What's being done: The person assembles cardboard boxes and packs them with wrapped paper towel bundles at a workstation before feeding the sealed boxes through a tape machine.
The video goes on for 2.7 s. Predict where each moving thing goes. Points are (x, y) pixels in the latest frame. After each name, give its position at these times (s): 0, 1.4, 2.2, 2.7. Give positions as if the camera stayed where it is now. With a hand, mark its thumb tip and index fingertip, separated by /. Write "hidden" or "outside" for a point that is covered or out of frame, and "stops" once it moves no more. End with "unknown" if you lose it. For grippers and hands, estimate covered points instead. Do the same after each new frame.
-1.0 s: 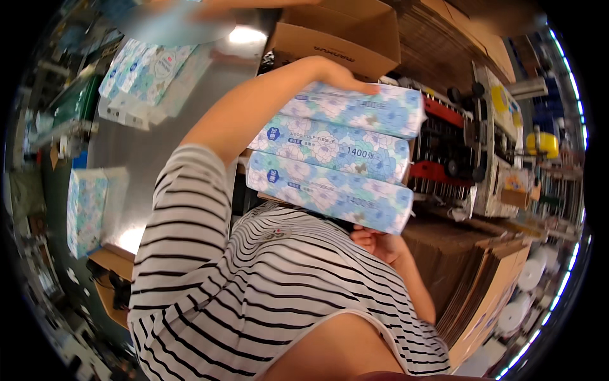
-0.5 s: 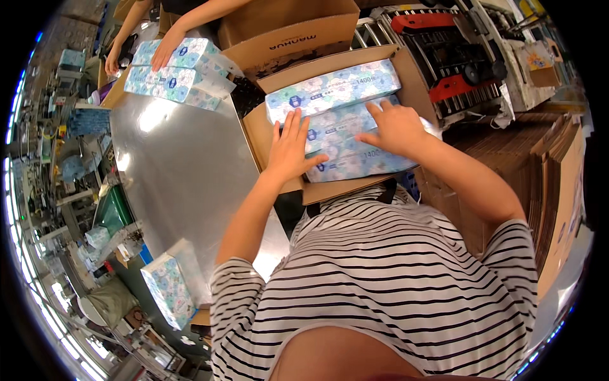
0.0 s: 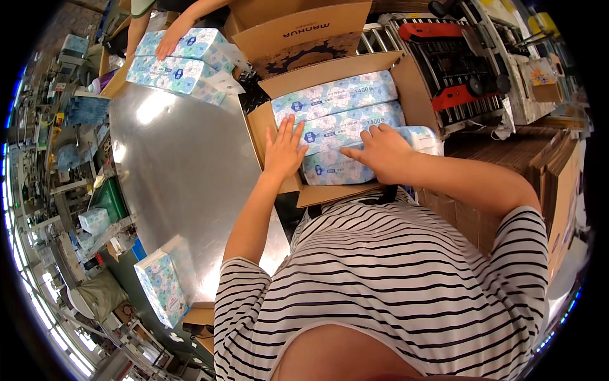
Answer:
bunch of three blue floral paper towel packs: (343, 129) (399, 116) (399, 116) hidden
brown printed cardboard box: (341, 131) (357, 129) (357, 129) (345, 128)
left hand: (306, 146)/(301, 123) (255, 134)/(271, 139) (335, 125)/(321, 95) (289, 127)/(267, 120)
right hand: (378, 168)/(345, 149) (414, 161)/(427, 124) (407, 113)/(408, 113) (392, 103)/(396, 112)

